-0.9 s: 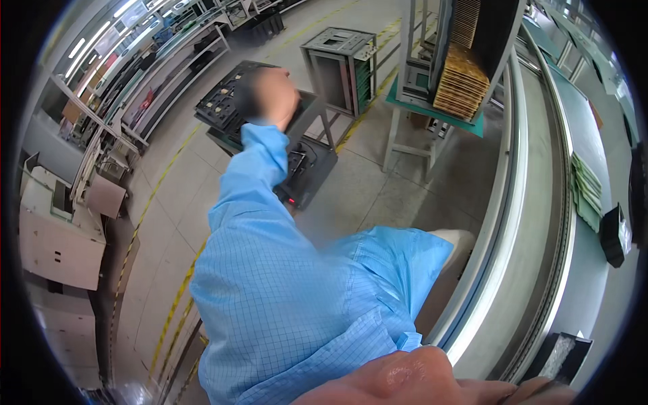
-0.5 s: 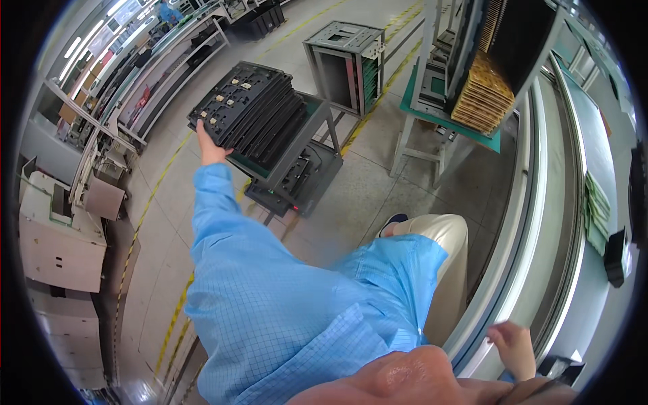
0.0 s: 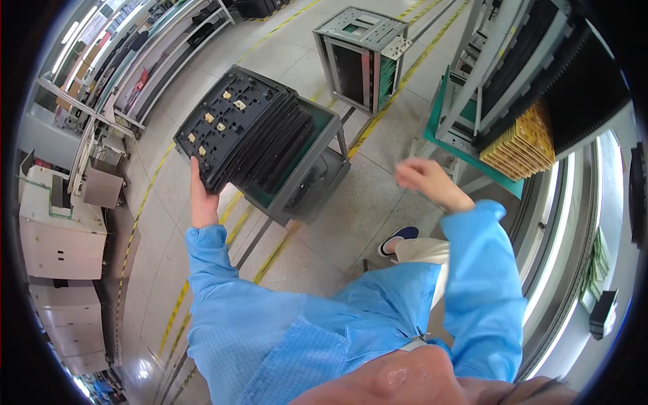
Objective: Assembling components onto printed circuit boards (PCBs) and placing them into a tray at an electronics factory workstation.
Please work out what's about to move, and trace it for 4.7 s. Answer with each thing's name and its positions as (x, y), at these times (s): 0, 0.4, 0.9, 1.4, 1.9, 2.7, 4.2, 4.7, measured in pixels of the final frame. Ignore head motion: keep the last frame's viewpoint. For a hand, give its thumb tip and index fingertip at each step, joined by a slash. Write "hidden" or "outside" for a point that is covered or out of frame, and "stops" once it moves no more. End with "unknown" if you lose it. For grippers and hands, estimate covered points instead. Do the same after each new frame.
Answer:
stack of black PCB carrier trays: (231, 124) (228, 126) (230, 128) (233, 205) (251, 226) (449, 384) outside outside
left hand: (192, 157)/(209, 151) (185, 168)/(201, 158) (185, 176)/(198, 166) (177, 255)/(195, 234) (191, 264)/(212, 244) (398, 343)/(417, 336) (504, 403)/(510, 364) outside/(500, 396)
right hand: (402, 169)/(398, 175) (320, 107)/(316, 111) (297, 100)/(299, 104) (311, 167)/(305, 170) (313, 215)/(319, 205) (489, 404)/(485, 380) outside (509, 403)/(512, 401)

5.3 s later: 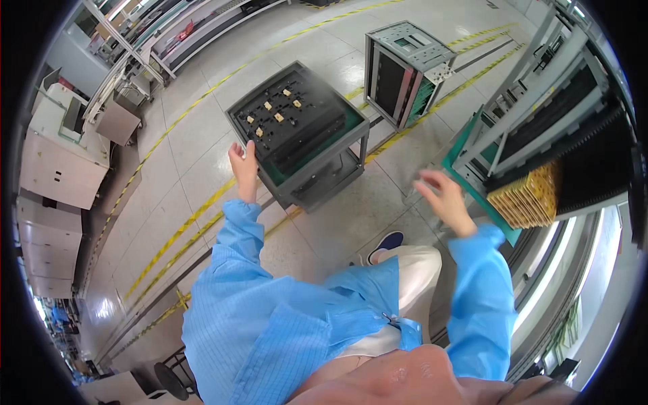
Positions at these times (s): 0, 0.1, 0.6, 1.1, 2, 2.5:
stack of black PCB carrier trays: (286, 119) (286, 119) (287, 105) (287, 136) (449, 311) (516, 402)
left hand: (249, 143)/(244, 142) (247, 140)/(249, 141) (255, 135)/(263, 135) (249, 170)/(259, 169) (378, 217)/(387, 203) (529, 385)/(534, 362)
right hand: (419, 187)/(423, 174) (385, 150)/(391, 142) (332, 96)/(338, 111) (329, 152)/(346, 158) (452, 310)/(469, 310) outside

